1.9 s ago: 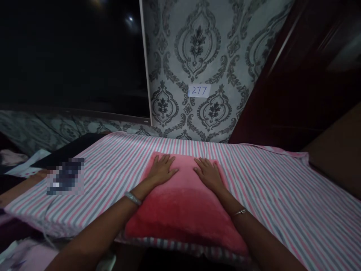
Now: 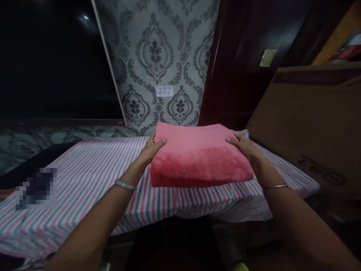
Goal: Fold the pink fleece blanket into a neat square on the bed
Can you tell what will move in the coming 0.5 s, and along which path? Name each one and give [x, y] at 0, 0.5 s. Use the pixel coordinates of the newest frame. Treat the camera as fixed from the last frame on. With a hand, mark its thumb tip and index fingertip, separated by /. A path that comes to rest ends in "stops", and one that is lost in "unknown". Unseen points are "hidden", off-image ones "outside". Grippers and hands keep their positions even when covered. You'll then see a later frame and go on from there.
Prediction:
pink fleece blanket: [199, 154] [212, 169]
left hand: [167, 140]/[162, 133] [195, 151]/[186, 140]
right hand: [224, 139]/[222, 134] [225, 151]/[227, 144]

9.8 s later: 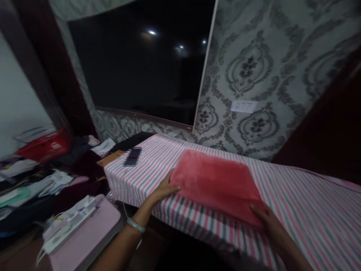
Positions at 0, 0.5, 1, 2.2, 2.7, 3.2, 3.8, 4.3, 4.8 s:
left hand: [182, 188]/[179, 171] [181, 177]/[176, 175] [188, 158]/[182, 160] [200, 170]/[197, 159] [200, 172]/[197, 161] [179, 175]/[179, 167] [179, 175]/[179, 169] [179, 176]/[178, 167] [180, 176]/[175, 166]

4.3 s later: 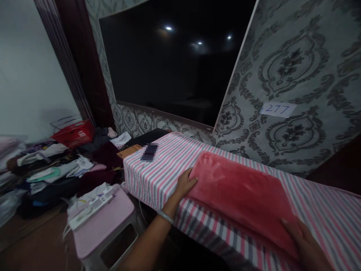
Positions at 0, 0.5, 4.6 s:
right hand: [282, 218]/[284, 212] [278, 217]/[276, 213] unknown

